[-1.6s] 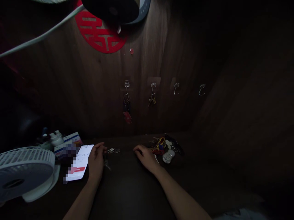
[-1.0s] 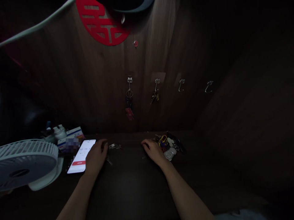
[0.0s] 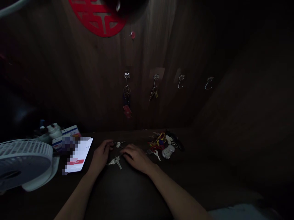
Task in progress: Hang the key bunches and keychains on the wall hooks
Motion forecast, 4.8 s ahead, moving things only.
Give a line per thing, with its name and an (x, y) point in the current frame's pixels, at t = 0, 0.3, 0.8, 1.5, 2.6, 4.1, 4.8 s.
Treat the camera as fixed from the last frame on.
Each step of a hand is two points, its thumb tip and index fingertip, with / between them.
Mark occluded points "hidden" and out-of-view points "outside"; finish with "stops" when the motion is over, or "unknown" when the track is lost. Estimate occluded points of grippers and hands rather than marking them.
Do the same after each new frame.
small silver key bunch: (115, 162) (112, 162) (122, 152) (124, 152) (122, 149) (125, 148) (154, 121)
left hand: (110, 144)/(114, 141) (111, 146)/(116, 144) (121, 150)/(124, 146) (121, 146)/(124, 145) (123, 145)/(124, 150) (125, 147)/(126, 149) (129, 151)/(130, 155)
right hand: (124, 156)/(119, 154) (116, 164)/(114, 160) (124, 149)/(123, 151) (124, 146)/(124, 146) (125, 150)/(123, 150) (129, 147)/(127, 148) (159, 115)/(157, 117)

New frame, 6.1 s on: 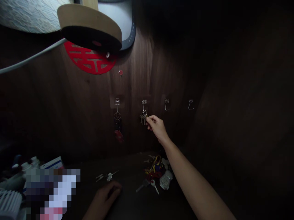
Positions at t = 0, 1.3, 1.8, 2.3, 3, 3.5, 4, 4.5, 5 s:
silver keys on a ring: (107, 177) (107, 177) (110, 181) (108, 194) (115, 189) (120, 193) (119, 196) (117, 198) (120, 191)
left hand: (121, 189)/(123, 192) (104, 179)/(105, 172) (106, 185)/(109, 176) (108, 183)/(108, 183) (112, 184)/(115, 181) (113, 186)/(121, 179) (118, 191)/(123, 184) (118, 188)/(122, 186) (116, 185)/(119, 183)
right hand: (146, 118)/(147, 122) (124, 196)/(124, 196) (117, 212)/(118, 210) (120, 199)/(117, 199) (121, 191)/(117, 187) (124, 185)/(122, 186) (124, 185)/(123, 188) (124, 188)/(119, 184) (125, 186)/(122, 187)

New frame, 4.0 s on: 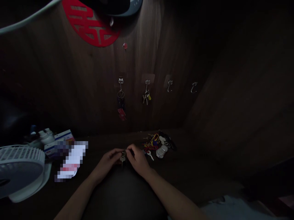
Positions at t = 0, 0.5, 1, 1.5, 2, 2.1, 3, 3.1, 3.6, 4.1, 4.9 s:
silver keys on a ring: (123, 157) (121, 158) (123, 154) (129, 150) (139, 136) (140, 130) (144, 95) (144, 95) (144, 98) (145, 99) (144, 100)
right hand: (127, 151)/(126, 153) (127, 152)/(123, 149) (127, 151)/(125, 152) (132, 146)/(131, 147) (141, 129)/(141, 131) (142, 122)/(143, 124) (147, 87)/(148, 89) (147, 88)/(148, 90) (145, 92)/(148, 92) (146, 106)/(147, 94) (151, 140)/(146, 136)

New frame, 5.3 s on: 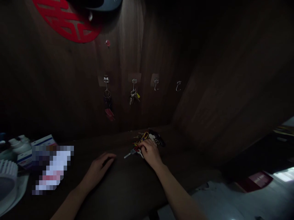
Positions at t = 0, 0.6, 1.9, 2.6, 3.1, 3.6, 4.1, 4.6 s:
keys on a red cord: (136, 150) (123, 158) hidden (118, 159) (120, 155) (121, 155) (124, 152) (124, 154)
left hand: (114, 160)/(117, 158) (114, 161)/(119, 158) (122, 165)/(125, 158) (114, 153)/(120, 154) (119, 163)/(120, 153) (118, 163)/(118, 151) (118, 156)/(120, 153) (119, 159)/(121, 150)
right hand: (143, 146)/(138, 148) (129, 162)/(122, 162) (124, 161)/(118, 160) (128, 151)/(125, 149) (132, 149)/(129, 150) (132, 149)/(127, 146) (133, 146)/(133, 146) (136, 141)/(136, 143)

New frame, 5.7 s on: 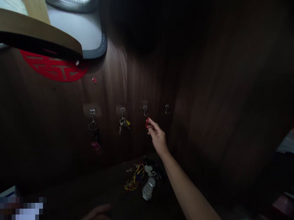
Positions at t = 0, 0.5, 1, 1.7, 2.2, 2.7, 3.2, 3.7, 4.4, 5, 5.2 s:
keys on a red cord: (147, 124) (145, 121) (144, 129) stops
key bunch with yellow lanyard: (136, 177) (136, 177) (136, 177) (136, 177) (133, 183) (127, 203) (121, 206) (125, 204) outside stops
dark metal key ring: (130, 170) (130, 170) (130, 170) (130, 170) (130, 170) (130, 170) (130, 170) (127, 174) (118, 186) (117, 188) (117, 188)
right hand: (149, 128)/(148, 119) (145, 123)/(145, 115) (144, 135)/(144, 126) (140, 169)/(136, 165) (140, 175)/(135, 175) (130, 194)/(124, 192) (132, 182)/(128, 184) (132, 175)/(129, 173) (118, 182)/(119, 183) (116, 183)/(115, 186) (115, 184)/(113, 188)

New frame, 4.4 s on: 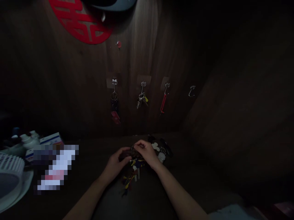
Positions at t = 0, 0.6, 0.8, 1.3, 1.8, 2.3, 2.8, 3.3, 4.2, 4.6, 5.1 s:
dark metal key ring: (132, 149) (132, 150) (132, 150) (129, 149) (127, 152) (129, 149) (129, 151) (129, 152) (133, 148) (137, 141) (147, 110)
left hand: (130, 157)/(132, 150) (130, 153)/(132, 152) (130, 153)/(133, 152) (129, 152)/(128, 148) (124, 147)/(124, 151) (126, 149)/(127, 148) (128, 149)/(128, 154) (129, 150)/(130, 154) (130, 150)/(131, 156) (127, 149)/(131, 155) (126, 147)/(128, 154)
right hand: (134, 146)/(134, 147) (132, 146)/(130, 148) (131, 147)/(129, 150) (129, 152)/(125, 145) (129, 151)/(128, 152) (133, 147)/(131, 147) (132, 146)/(131, 147) (132, 147)/(130, 147) (136, 142)/(136, 145) (139, 137)/(140, 141) (150, 106)/(150, 108)

